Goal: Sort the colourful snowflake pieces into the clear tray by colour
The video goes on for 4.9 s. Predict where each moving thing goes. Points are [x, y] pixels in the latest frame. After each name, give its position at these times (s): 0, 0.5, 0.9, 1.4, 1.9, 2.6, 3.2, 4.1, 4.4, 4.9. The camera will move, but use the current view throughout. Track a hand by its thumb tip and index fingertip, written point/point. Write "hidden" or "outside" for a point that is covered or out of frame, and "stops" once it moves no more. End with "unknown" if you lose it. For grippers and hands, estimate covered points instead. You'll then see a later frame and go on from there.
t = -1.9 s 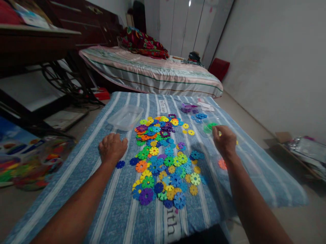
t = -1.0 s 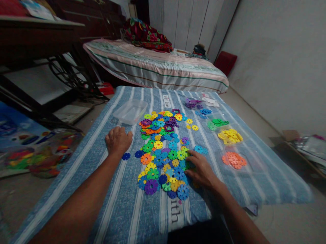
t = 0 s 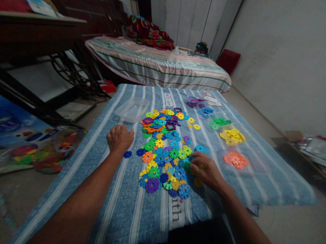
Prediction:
small green snowflake piece: [187, 163] [198, 141] [218, 122] hidden hidden hidden hidden hidden hidden hidden
right hand: [190, 164]/[191, 168] [201, 140]/[202, 145] [221, 117]/[219, 121] [192, 148]/[188, 150] [190, 150]/[188, 152] [177, 155]/[178, 150] [176, 156]/[176, 155] [183, 153]/[183, 149] stops

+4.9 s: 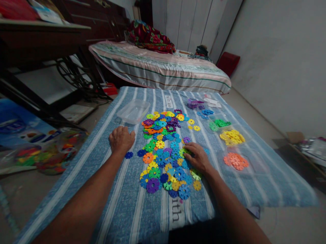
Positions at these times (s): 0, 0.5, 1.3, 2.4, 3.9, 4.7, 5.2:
right hand: [184, 154]/[182, 148] [186, 153]/[182, 149] [184, 155]/[182, 149] [186, 153]/[182, 150] [199, 117]/[201, 120] [183, 171]/[180, 168] [182, 183]/[178, 172]

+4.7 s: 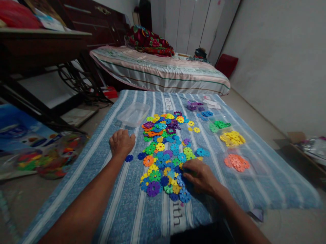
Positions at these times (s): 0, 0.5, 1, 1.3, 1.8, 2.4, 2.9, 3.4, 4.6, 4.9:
dark blue snowflake piece: [181, 178] [180, 180] [195, 141] [210, 118] hidden hidden hidden hidden hidden hidden
large blue snowflake piece: [184, 195] [184, 195] [184, 195] [184, 195] [184, 195] [187, 195] [185, 181] [207, 118] hidden hidden
right hand: [184, 174]/[180, 170] [183, 186]/[179, 175] [194, 135]/[197, 141] [209, 108]/[211, 115] [198, 171]/[196, 173] [185, 202]/[184, 190] [188, 185]/[191, 188] [207, 110]/[209, 115] [179, 179]/[175, 169] [178, 176]/[177, 166]

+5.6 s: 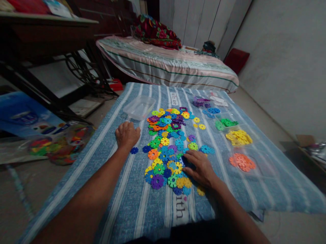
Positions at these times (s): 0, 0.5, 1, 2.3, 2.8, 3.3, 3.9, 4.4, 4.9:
blue snowflake piece: [185, 159] [185, 159] [185, 153] [185, 148] [207, 110] hidden hidden hidden hidden
left hand: [138, 128]/[134, 125] [138, 128]/[134, 125] [137, 128]/[133, 126] [137, 128]/[133, 126] [135, 127]/[132, 126] [136, 127]/[131, 126] [136, 128]/[132, 127] [137, 134]/[133, 129] [137, 142]/[134, 136]
right hand: [183, 168]/[182, 156] [183, 164]/[182, 159] [188, 156]/[185, 156] [190, 147]/[187, 146] [209, 108]/[211, 109] [192, 133]/[191, 136] [190, 138]/[188, 138] stops

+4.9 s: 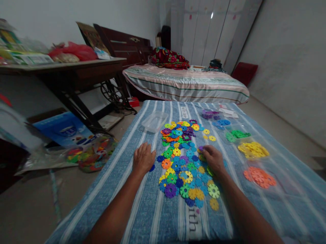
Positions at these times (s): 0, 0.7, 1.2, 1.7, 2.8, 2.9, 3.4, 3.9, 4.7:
pile of mixed colourful snowflake pieces: [184, 162] [184, 162] [184, 162] [184, 162] [189, 158] [189, 157] [187, 151] [187, 148] [186, 145]
left hand: [153, 151]/[150, 146] [154, 153]/[152, 149] [153, 153]/[152, 150] [155, 155]/[154, 151] [187, 169]/[186, 155] [190, 165]/[188, 154] [206, 192]/[207, 178] [230, 207]/[228, 187] [232, 188]/[234, 183]
right hand: [201, 148]/[201, 149] [200, 148]/[200, 150] [199, 147]/[199, 149] [211, 142]/[208, 142] [214, 139]/[214, 142] [215, 138]/[215, 142] [215, 137]/[215, 141] [215, 137]/[215, 140] [224, 132]/[222, 136]

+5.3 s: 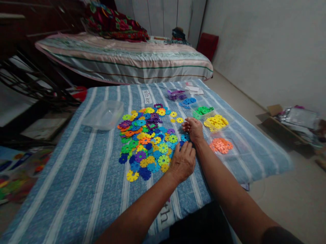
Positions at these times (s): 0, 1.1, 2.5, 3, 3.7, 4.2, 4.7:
purple square piece: [158, 106] [158, 106] [158, 106] [158, 106] [158, 106] [158, 106] [164, 99]
pile of mixed colourful snowflake pieces: [148, 140] [147, 141] [152, 147] [151, 149] [151, 145] stops
left hand: [194, 156]/[194, 150] [171, 167]/[175, 163] [162, 152]/[165, 147] [131, 134]/[136, 131] [121, 127]/[124, 128] [150, 108]/[149, 108] [162, 100]/[163, 98]
right hand: [186, 116]/[187, 120] [180, 122]/[181, 125] [172, 127]/[174, 131] [169, 125]/[168, 129] stops

